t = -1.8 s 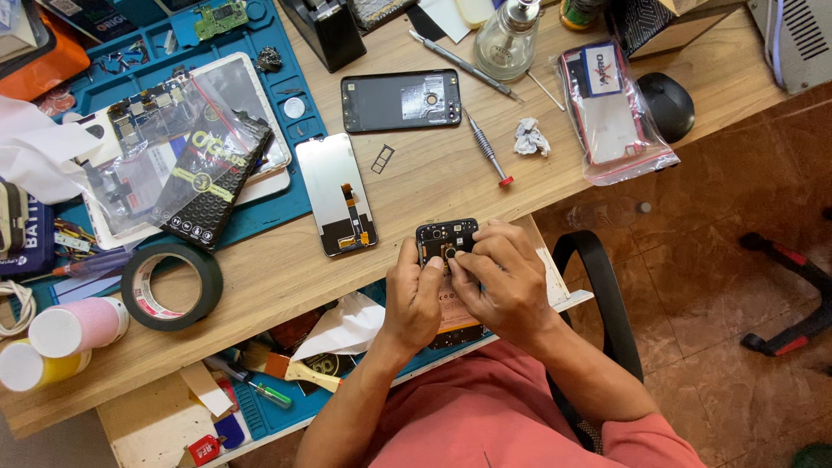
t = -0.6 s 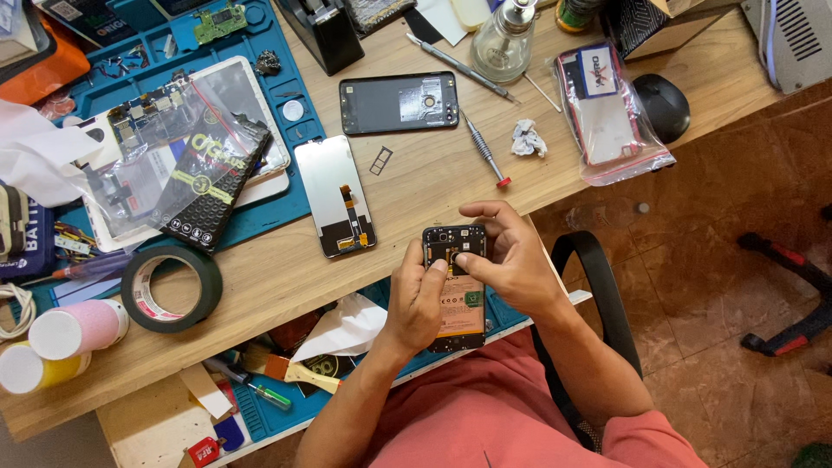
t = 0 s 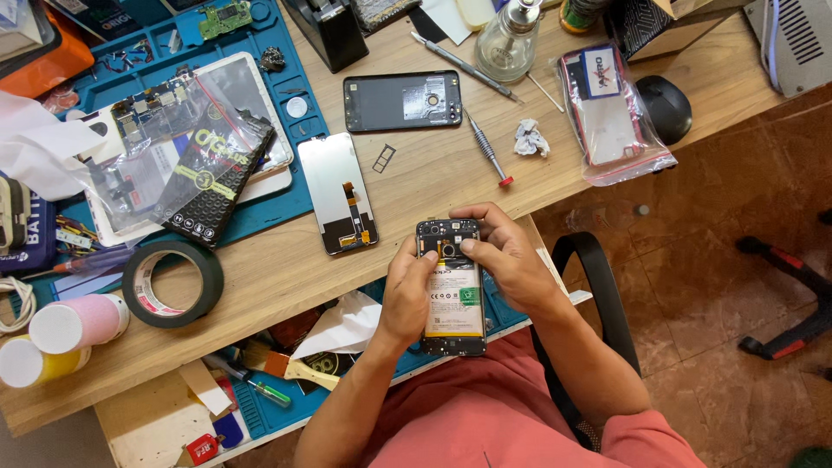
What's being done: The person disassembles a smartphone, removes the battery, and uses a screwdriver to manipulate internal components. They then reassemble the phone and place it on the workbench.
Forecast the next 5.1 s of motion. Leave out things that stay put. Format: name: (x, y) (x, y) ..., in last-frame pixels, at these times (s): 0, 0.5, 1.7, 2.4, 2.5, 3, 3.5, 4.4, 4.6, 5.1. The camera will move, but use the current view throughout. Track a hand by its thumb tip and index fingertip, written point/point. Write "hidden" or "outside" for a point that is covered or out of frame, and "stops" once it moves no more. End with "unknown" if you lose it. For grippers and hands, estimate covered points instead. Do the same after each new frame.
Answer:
opened smartphone with exposed battery: (451, 287) (454, 288) (453, 287) (433, 228) (433, 228) (423, 232) (380, 229) (353, 240) (360, 245) (388, 236)
black phone back cover: (402, 101) (402, 101) (402, 101) (402, 101) (402, 101) (402, 101) (402, 101) (398, 103) (397, 103) (425, 90)
left hand: (430, 256)/(445, 240) (432, 257)/(449, 244) (436, 258)/(448, 248) (414, 219)/(415, 193) (413, 219)/(414, 194) (423, 234)/(427, 219) (375, 229)/(389, 201) (311, 243)/(331, 202) (347, 255)/(352, 212) (393, 251)/(380, 214)
right hand: (463, 243)/(454, 210) (453, 255)/(455, 219) (449, 240)/(453, 219) (460, 237)/(448, 197) (460, 239)/(450, 197) (450, 244)/(443, 198) (440, 256)/(435, 209) (437, 142)/(427, 78) (430, 142)/(413, 58) (466, 133)/(452, 28)

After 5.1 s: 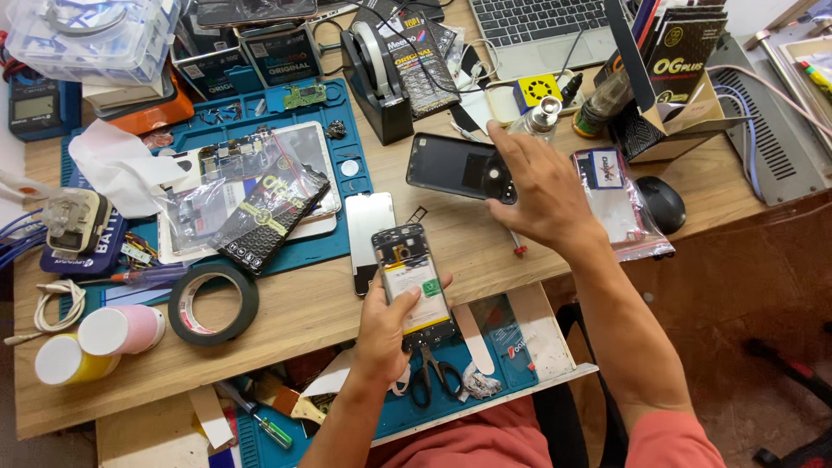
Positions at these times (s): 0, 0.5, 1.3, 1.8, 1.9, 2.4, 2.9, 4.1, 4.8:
opened smartphone with exposed battery: (413, 286) (455, 254) (455, 253) (456, 256) (448, 261) stops
black phone back cover: (462, 168) (517, 188) (521, 214) (507, 215) (497, 218) (329, 373) outside (217, 462) (217, 462)
small paintbrush with red-tipped handle: (308, 411) (308, 411) (308, 411) (308, 411) (308, 411) (308, 411) (313, 394) (255, 397) (275, 370)
left hand: (421, 297)/(411, 264) (460, 259)/(453, 233) (464, 256)/(443, 217) (456, 251)/(440, 215) (427, 241)/(412, 205) (335, 396)/(359, 351) outside/(203, 426) outside/(192, 437) outside/(190, 430)
right hand: (492, 205)/(490, 126) (520, 236)/(578, 165) (525, 259)/(581, 191) (511, 267)/(579, 196) (506, 268)/(571, 196) (376, 365)/(341, 339) (309, 433)/(294, 442) outside (219, 453)/(212, 464)

